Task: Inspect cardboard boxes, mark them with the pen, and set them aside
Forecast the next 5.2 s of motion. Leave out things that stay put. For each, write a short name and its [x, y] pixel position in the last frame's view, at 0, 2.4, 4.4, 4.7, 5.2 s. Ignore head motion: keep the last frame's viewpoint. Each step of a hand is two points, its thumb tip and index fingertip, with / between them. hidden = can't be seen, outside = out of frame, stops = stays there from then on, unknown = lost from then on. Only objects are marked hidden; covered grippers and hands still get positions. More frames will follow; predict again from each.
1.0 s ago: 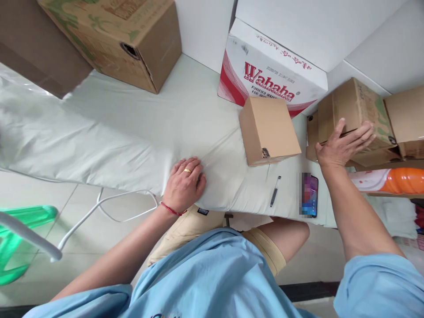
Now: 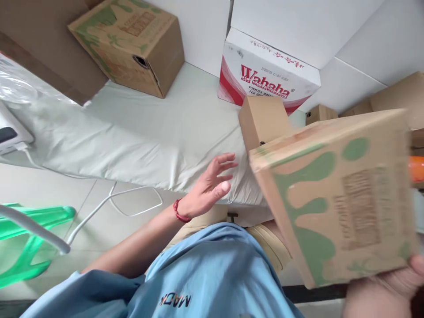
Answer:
green-printed coconut cardboard box: hidden [249, 185] [270, 184] [256, 196] [250, 182]
left hand: [227, 186]/[235, 158] [193, 162]/[206, 158] [150, 179]/[176, 168] [166, 175]/[185, 174] [197, 189]/[211, 171]

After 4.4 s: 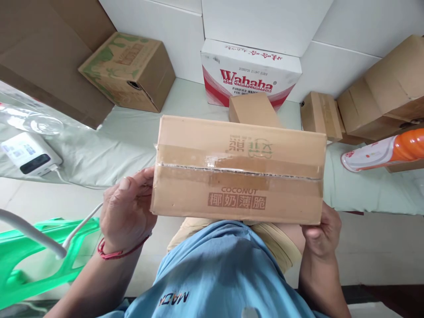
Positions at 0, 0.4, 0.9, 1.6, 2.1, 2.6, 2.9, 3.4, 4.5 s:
green-printed coconut cardboard box: [238, 172] [231, 186] [231, 176] [219, 173] [212, 176] [212, 177] [213, 178] stops
pen: hidden hidden hidden [273, 178] [272, 174] [310, 172] [284, 160] [282, 158] [281, 155]
left hand: [126, 177]/[158, 168] [142, 173]/[162, 172] [171, 183]/[189, 167] [209, 192]/[220, 190] [259, 213]/[266, 187] [265, 212]/[262, 189] [265, 210]/[268, 179] [263, 203]/[269, 180] [264, 204]/[269, 181]
right hand: [309, 227]/[291, 190] [284, 192]/[282, 201] [277, 186]/[274, 185] [288, 177]/[289, 175] [269, 181]/[275, 184] [294, 163]/[295, 162] [264, 153]/[266, 153] stops

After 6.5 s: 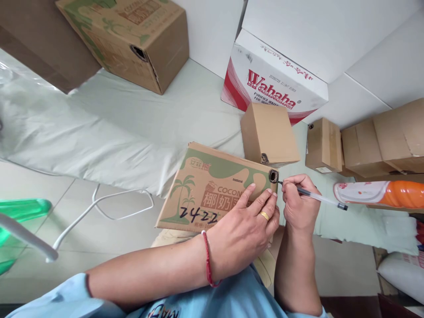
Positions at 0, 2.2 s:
green-printed coconut cardboard box: [220, 191] [230, 194]
pen: [313, 195] [287, 202]
left hand: [274, 236]/[278, 209] [219, 228]/[235, 186]
right hand: [285, 183]/[285, 186] [300, 214]/[310, 212]

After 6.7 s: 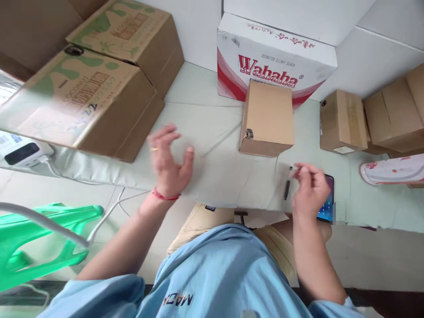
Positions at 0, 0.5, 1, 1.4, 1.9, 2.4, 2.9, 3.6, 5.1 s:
small plain cardboard box: [267, 117] [246, 143] [234, 154] [249, 167] [266, 179] [283, 177] [257, 176] [263, 188] [262, 181]
right hand: [301, 167]/[296, 164] [244, 193]/[241, 179] [264, 170]/[263, 159] [281, 192]/[279, 179] [319, 203]/[317, 178] [327, 194]/[321, 180] [285, 221]/[304, 187] [257, 237]/[255, 231] [303, 186]/[294, 187]

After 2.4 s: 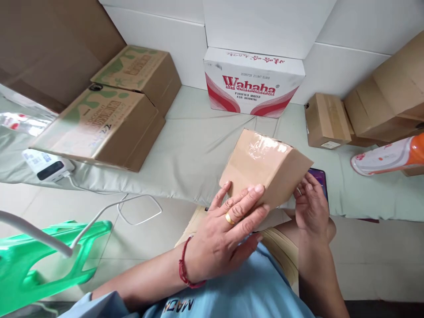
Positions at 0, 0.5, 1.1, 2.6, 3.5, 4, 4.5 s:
small plain cardboard box: [266, 170] [243, 170] [238, 172] [249, 175] stops
pen: [278, 175] [278, 175] [278, 175] hidden [320, 166] [246, 134] [247, 137]
left hand: [255, 232]/[273, 212] [198, 169]/[196, 165] unknown
right hand: [311, 183]/[307, 172] [273, 210]/[286, 176] [243, 221]/[231, 204] [287, 177]/[283, 182] [303, 162]/[312, 168] [224, 137]/[236, 139] [230, 148]/[231, 151]

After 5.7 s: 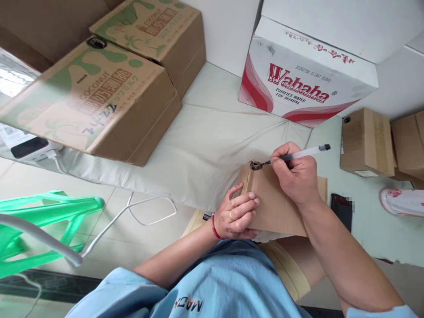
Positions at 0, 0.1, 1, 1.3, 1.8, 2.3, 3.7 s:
pen: [295, 155] [295, 157] [289, 160] [287, 161] [290, 160] [289, 159] [347, 185]
right hand: [272, 162]/[273, 167] [270, 163]/[270, 167] [266, 163]/[264, 169] [264, 164]/[263, 170] [262, 162]/[263, 168] [262, 161]/[261, 166] [338, 183]/[334, 180]

